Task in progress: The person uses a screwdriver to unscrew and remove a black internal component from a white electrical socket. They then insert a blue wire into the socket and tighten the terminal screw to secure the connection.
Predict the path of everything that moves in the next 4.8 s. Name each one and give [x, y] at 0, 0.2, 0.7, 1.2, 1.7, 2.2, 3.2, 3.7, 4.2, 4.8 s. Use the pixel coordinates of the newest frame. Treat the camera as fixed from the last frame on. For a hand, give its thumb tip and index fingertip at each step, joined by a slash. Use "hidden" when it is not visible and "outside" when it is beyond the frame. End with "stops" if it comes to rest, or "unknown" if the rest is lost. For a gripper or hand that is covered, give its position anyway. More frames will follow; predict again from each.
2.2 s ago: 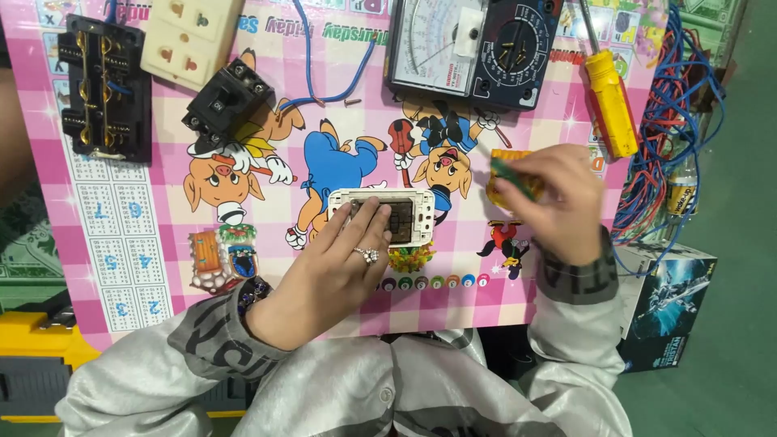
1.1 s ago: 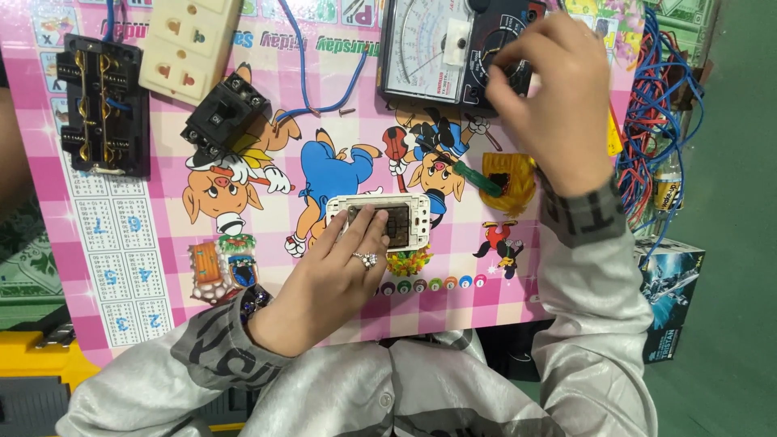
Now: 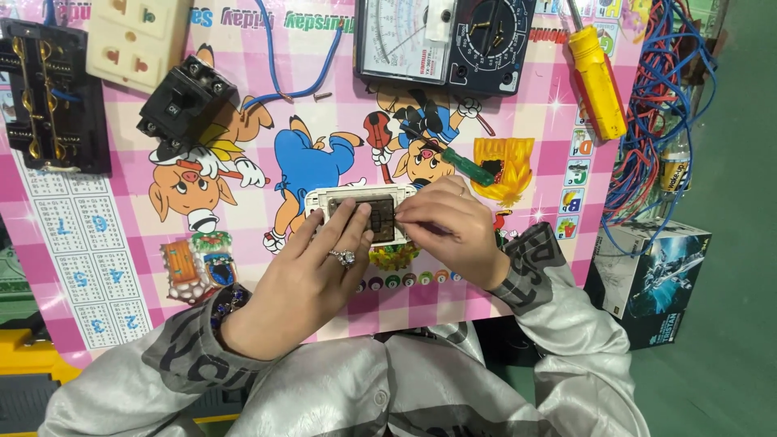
green-handled screwdriver: [455, 159] [455, 159] [455, 159] [455, 159] [455, 159] [455, 159] [455, 159] [456, 163] [461, 165] [456, 204]
left hand: [363, 252]/[361, 238] [364, 252]/[358, 242] [360, 260]/[364, 237] [360, 260]/[363, 238] [367, 265]/[366, 235] [365, 247]/[371, 218] [354, 237]/[355, 239] [348, 235]/[353, 235] [362, 242]/[360, 230] [357, 237]/[360, 230]
right hand: [394, 218]/[398, 221] [396, 222]/[400, 223] [395, 220]/[400, 223] [395, 224]/[401, 228] [397, 220]/[400, 220] [396, 221]/[400, 216] [396, 222]/[400, 209] [485, 183]/[468, 209] [488, 176]/[497, 161] [438, 202]/[460, 190]

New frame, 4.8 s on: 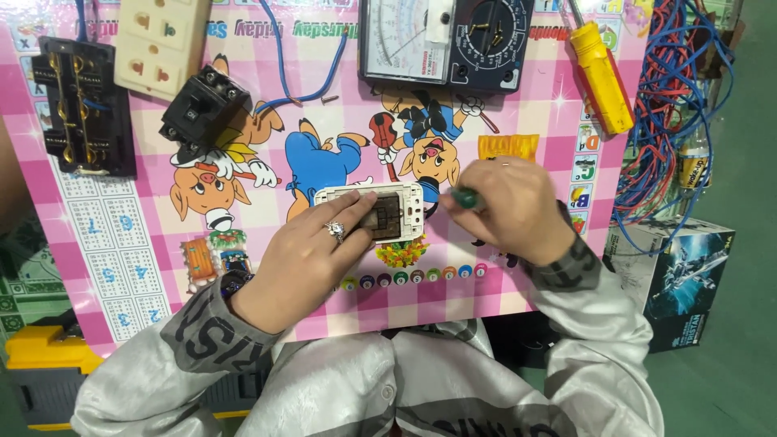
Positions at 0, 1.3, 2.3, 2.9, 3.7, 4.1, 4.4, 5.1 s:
green-handled screwdriver: [459, 199] [437, 228] [430, 232] [440, 216] [444, 219] stops
right hand: [441, 198]/[463, 185] [423, 239]/[438, 221] [446, 253]/[432, 226] [434, 230]/[449, 197] [457, 225]/[455, 213] [466, 218]/[460, 215] [459, 223]/[452, 221] [467, 226]/[462, 225]

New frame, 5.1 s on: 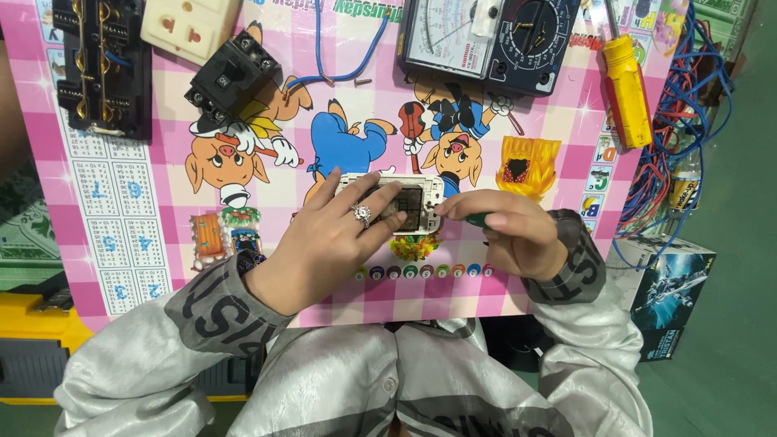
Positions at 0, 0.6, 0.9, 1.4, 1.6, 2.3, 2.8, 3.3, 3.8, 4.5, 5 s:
green-handled screwdriver: [467, 217] [452, 239] [448, 233] [447, 227] [445, 225] [444, 228] [442, 249] [458, 235] [487, 218] [472, 230] [458, 231]
right hand: [491, 223]/[493, 220] [451, 255]/[436, 231] [442, 240]/[437, 225] [443, 235]/[467, 235] [444, 256]/[451, 231] [444, 238]/[461, 231] [435, 268]/[448, 250] [440, 233]/[451, 223] [486, 222]/[482, 212] [457, 234]/[461, 223] [438, 229]/[458, 228]

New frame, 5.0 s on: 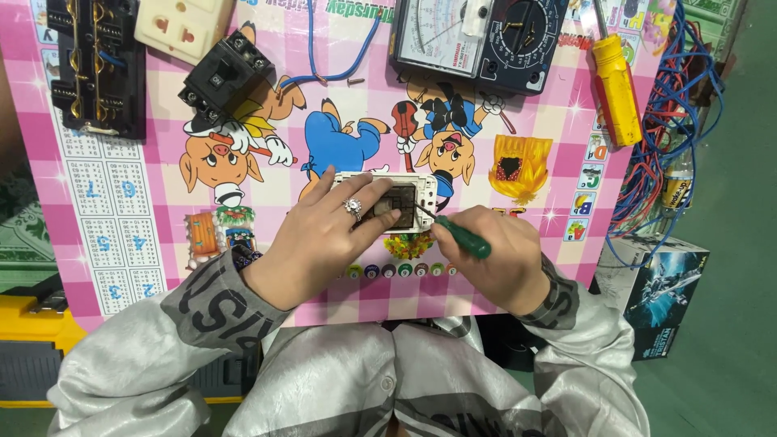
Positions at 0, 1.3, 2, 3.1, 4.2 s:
green-handled screwdriver: [453, 229] [462, 229] [474, 204] [480, 218] [517, 173]
right hand: [434, 228]/[453, 227] [446, 225]/[457, 220] [457, 208]/[457, 183] [485, 226]/[486, 227] [548, 165]/[514, 178]

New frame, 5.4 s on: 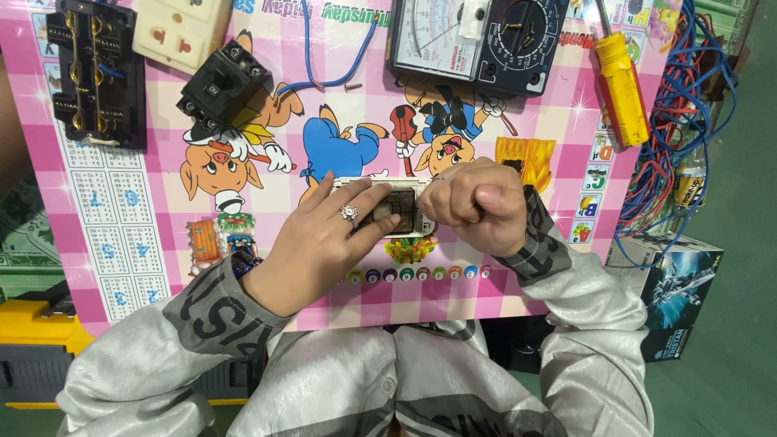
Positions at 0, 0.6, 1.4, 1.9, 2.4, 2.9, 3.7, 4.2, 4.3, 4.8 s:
green-handled screwdriver: hidden hidden [465, 215] [452, 214] [519, 180] [441, 209] [458, 214] stops
white socket with dark back cover: [384, 206] [384, 207] [384, 206] [383, 207] [384, 208] [383, 208] [391, 222] stops
left hand: [376, 225]/[390, 219] [377, 223]/[386, 222] [376, 222]/[390, 218] [378, 224]/[390, 217] [376, 226]/[388, 218] [373, 227]/[380, 224] [381, 238]/[371, 221] [379, 233]/[368, 220] [381, 239]/[367, 225] [380, 241]/[362, 233]
right hand: [476, 192]/[475, 219] [457, 225]/[435, 238] [468, 235]/[446, 223] [439, 234]/[431, 211] [548, 137]/[515, 171] [412, 241]/[422, 176] [430, 257]/[423, 189] [431, 263]/[422, 210] [428, 269]/[422, 206] [425, 270]/[423, 199]

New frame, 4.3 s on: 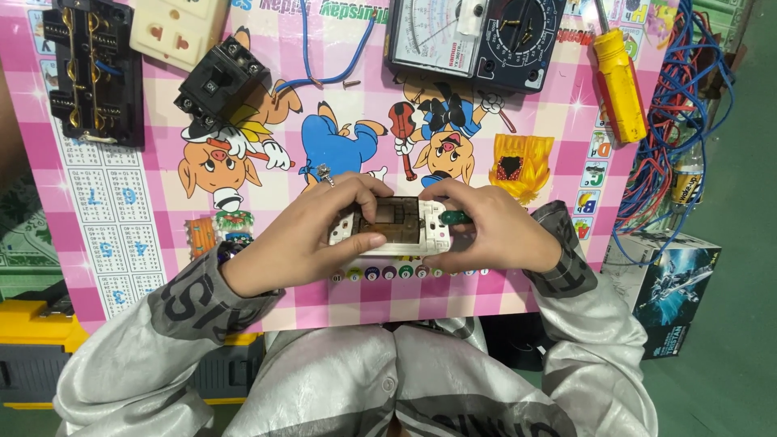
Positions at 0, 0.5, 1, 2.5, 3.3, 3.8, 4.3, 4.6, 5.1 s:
green-handled screwdriver: [459, 217] [458, 216] [500, 174] [473, 226] [455, 226] [469, 224] stops
white socket with dark back cover: [390, 226] [389, 224] [379, 203] stops
left hand: [382, 237]/[368, 223] [381, 239]/[363, 231] [371, 219]/[367, 223] [378, 229]/[383, 205] stops
right hand: [428, 267]/[422, 204] [425, 267]/[424, 197] [484, 173]/[467, 157] [487, 242]/[467, 224] [443, 235]/[447, 217] [482, 233]/[464, 224] [482, 243]/[462, 224] [481, 248]/[462, 227] [480, 236]/[462, 224]

